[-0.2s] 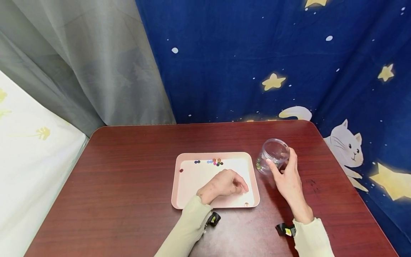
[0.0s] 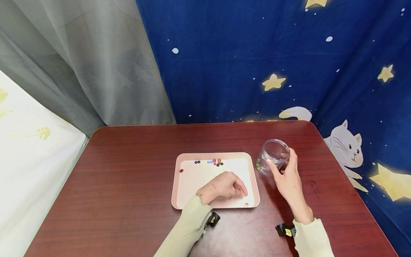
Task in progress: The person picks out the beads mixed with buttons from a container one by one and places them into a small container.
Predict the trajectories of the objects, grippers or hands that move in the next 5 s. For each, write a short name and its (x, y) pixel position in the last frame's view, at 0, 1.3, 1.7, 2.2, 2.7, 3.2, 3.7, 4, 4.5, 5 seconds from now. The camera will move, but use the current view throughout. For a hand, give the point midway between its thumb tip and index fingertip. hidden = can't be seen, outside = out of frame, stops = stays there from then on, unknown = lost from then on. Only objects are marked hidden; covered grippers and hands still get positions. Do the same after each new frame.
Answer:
small amber translucent bead: (247, 204) (247, 204) (249, 204) (248, 203) (248, 199) (251, 189) (254, 178) (253, 172) (255, 166) (256, 162)
left hand: (239, 196) (243, 202) (244, 205) (245, 205) (244, 202) (247, 191) (250, 179) (249, 174) (251, 168) (252, 164)

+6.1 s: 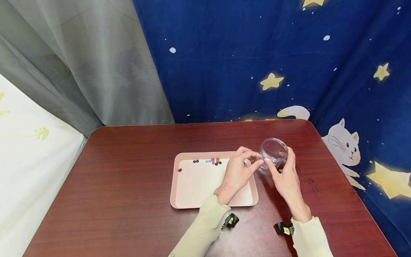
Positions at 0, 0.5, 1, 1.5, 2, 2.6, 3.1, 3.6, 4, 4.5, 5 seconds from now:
small amber translucent bead: (263, 158) (264, 156) (266, 154) (269, 153) (270, 152) hidden hidden hidden hidden hidden hidden
left hand: (259, 160) (261, 158) (263, 155) (267, 154) (267, 152) (266, 154) (265, 154) (265, 155) (255, 158) (243, 161) (228, 162)

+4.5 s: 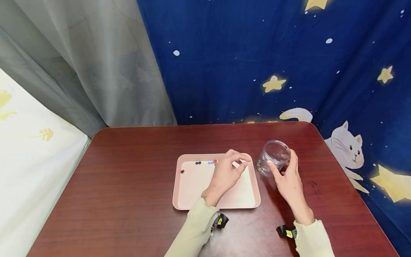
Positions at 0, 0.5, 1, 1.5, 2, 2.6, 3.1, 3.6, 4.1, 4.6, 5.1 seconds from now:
left hand: (245, 162) (230, 163) (215, 165) (200, 163) (190, 164) (185, 169) (182, 173) (182, 174) (181, 174) (181, 173) (187, 166)

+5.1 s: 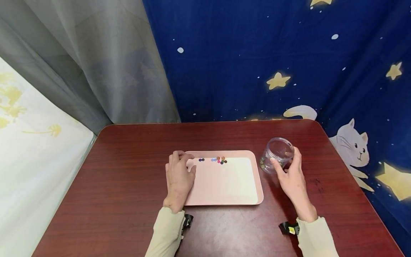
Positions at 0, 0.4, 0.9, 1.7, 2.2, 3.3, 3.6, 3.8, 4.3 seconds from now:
small reddish-brown bead: (218, 158) (218, 158) (218, 158) hidden hidden (218, 162) (219, 162) (220, 162) (227, 158)
left hand: (190, 163) (200, 163) (210, 162) (215, 162) (218, 163) (217, 167) (217, 166) (217, 165) (224, 158)

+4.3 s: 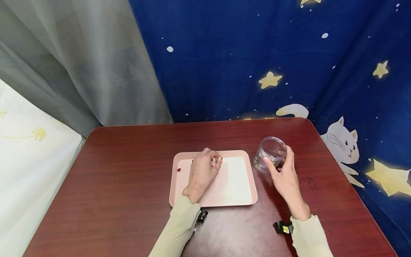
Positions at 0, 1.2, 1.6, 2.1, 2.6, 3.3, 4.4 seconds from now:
small reddish-brown bead: (220, 158) (235, 151) (241, 152) (247, 152) (253, 151) (261, 152) (269, 151)
left hand: (217, 159) (233, 153) (238, 154) (245, 153) (250, 152) (258, 152) (267, 152)

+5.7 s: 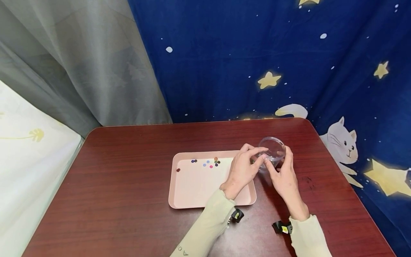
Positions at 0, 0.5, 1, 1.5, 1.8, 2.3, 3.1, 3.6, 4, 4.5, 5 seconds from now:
left hand: (263, 153) (255, 150) (245, 154) (235, 156) (230, 157) (227, 159) (227, 163) (220, 161) (216, 163) (216, 167) (217, 168)

